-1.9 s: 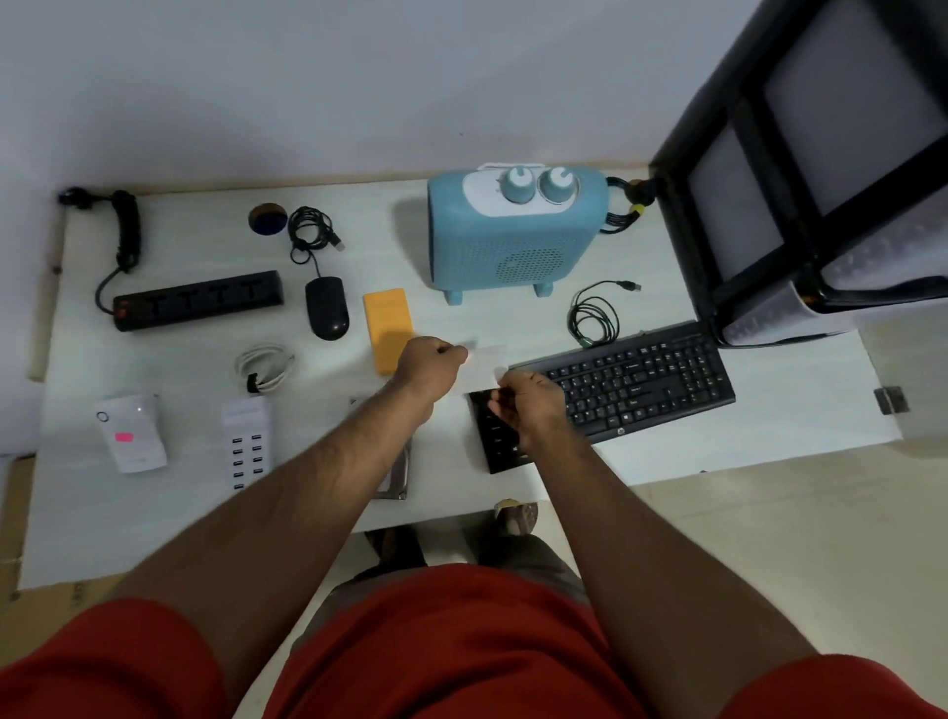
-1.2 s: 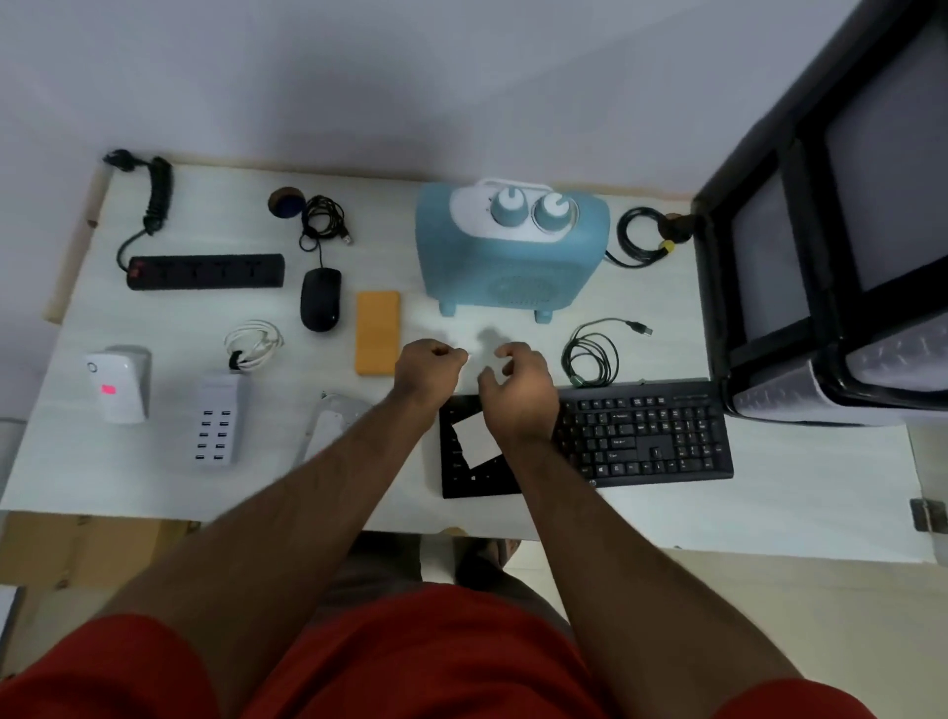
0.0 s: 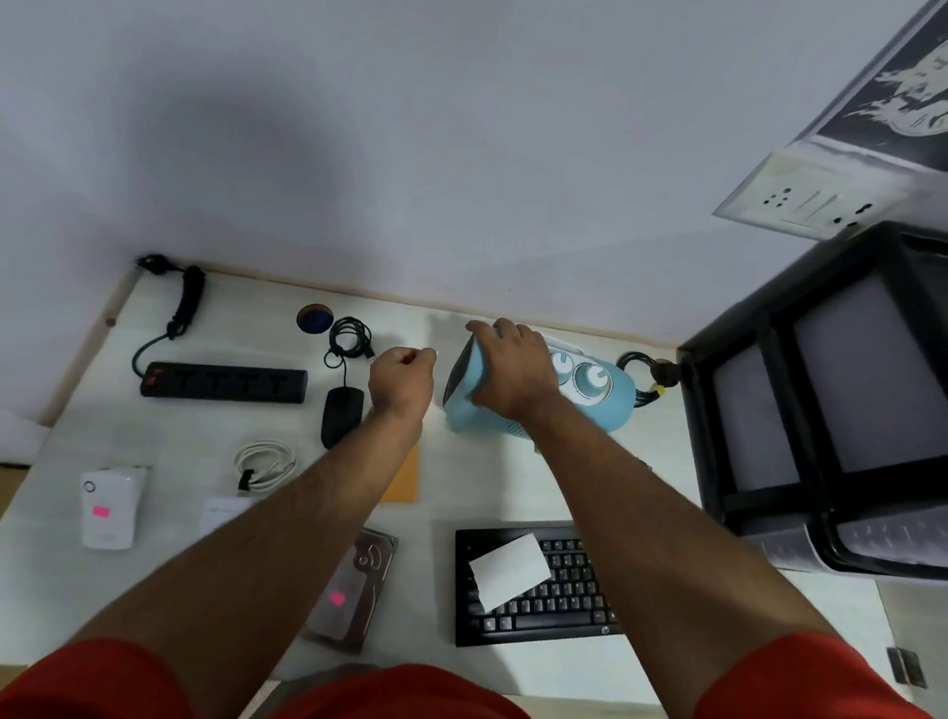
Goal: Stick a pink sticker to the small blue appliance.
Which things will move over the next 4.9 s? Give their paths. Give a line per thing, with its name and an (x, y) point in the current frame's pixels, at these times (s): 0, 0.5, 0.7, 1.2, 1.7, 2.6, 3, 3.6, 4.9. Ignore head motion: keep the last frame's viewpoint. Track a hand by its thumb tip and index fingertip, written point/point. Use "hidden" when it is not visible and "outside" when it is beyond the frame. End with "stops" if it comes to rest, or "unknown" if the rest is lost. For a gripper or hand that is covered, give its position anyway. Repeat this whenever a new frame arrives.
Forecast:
small blue fan heater: (539, 385) (553, 345) (553, 341) (537, 318) (536, 308) (552, 304) (556, 307) (564, 308) (683, 274)
left hand: (429, 352)/(429, 367) (438, 271)/(441, 279) (456, 250)/(468, 252) (491, 214)/(498, 229) (484, 209)/(491, 225) (466, 226)/(518, 189) (459, 251)/(506, 201) (473, 256)/(513, 218) (628, 302)/(614, 189)
right hand: (478, 392)/(479, 322) (600, 339)/(660, 276) (650, 342)/(687, 298) (669, 344)/(656, 301) (686, 342)/(660, 283) (680, 325)/(657, 276) (681, 324)/(655, 279) (698, 323)/(691, 279) (627, 271)/(639, 144)

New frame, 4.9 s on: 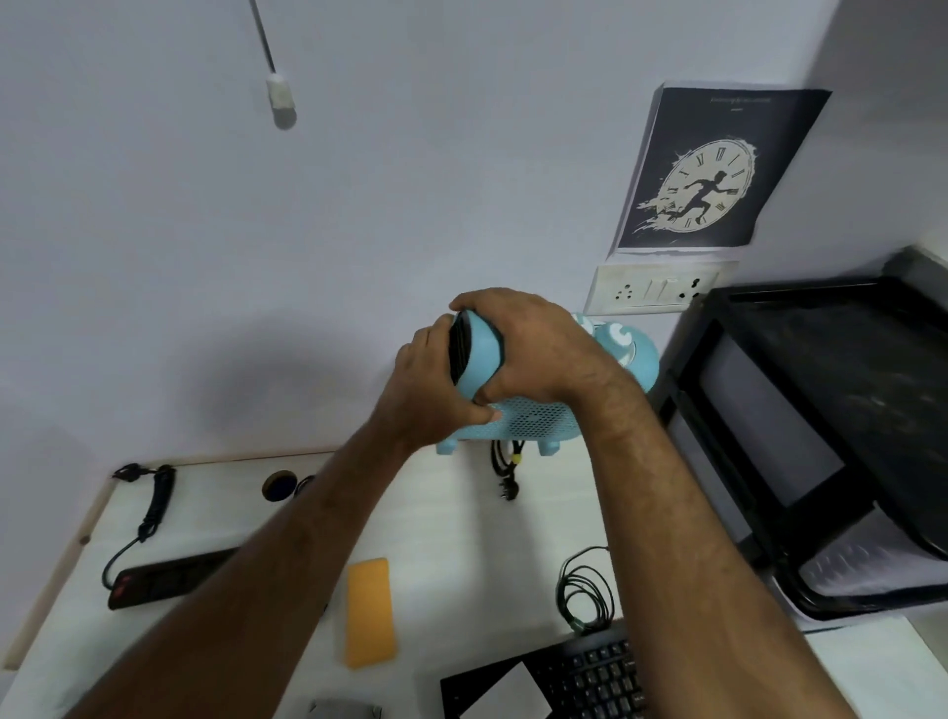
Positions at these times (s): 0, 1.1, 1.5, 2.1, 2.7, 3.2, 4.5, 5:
small blue fan heater: (548, 378) (465, 483) (451, 495) (448, 497) (460, 450) (431, 500) (439, 494) (439, 494)
left hand: (500, 415)/(466, 331) (419, 530)/(402, 467) (406, 551)/(388, 479) (407, 543)/(394, 483) (418, 505)/(403, 452) (388, 548)/(380, 492) (508, 703)/(480, 651) (479, 678)/(485, 659)
right hand: (477, 396)/(458, 304) (391, 496)/(384, 454) (404, 514)/(410, 450) (456, 496)/(509, 449) (469, 468)/(523, 419) (446, 504)/(491, 459) (523, 630)/(527, 643) (537, 690)/(537, 700)

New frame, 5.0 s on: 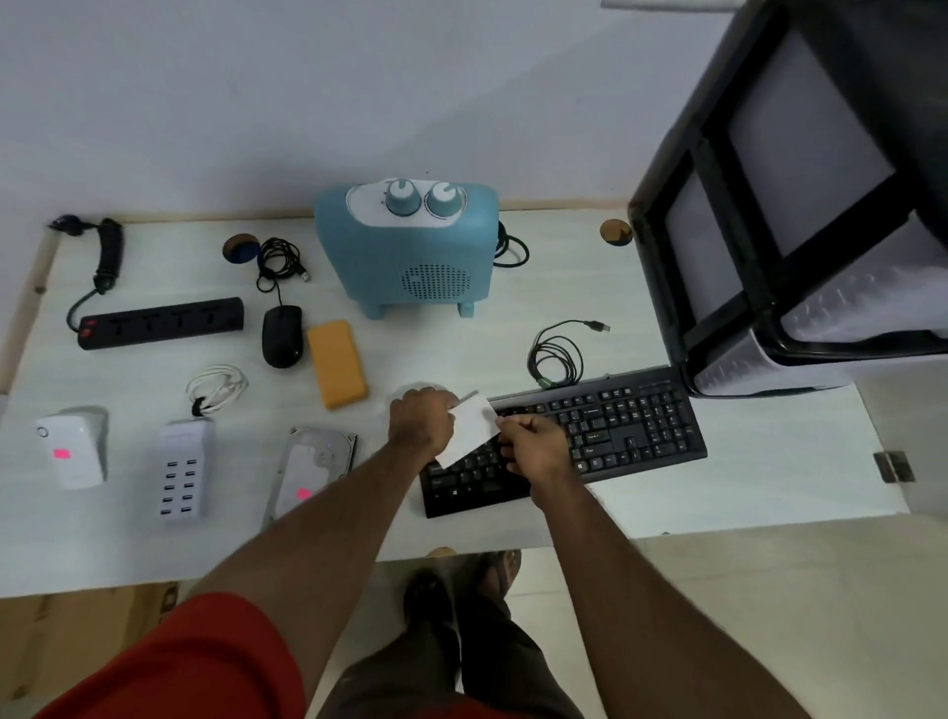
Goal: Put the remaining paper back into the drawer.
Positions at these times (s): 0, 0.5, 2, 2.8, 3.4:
white sticker paper sheet: (467, 428) (515, 413) outside outside hidden
lavender plastic drawer: (871, 299) (871, 299) outside outside outside
left hand: (448, 415)/(454, 403) (491, 402)/(499, 394) outside outside outside
right hand: (499, 418)/(498, 427) (544, 439)/(542, 441) outside outside outside

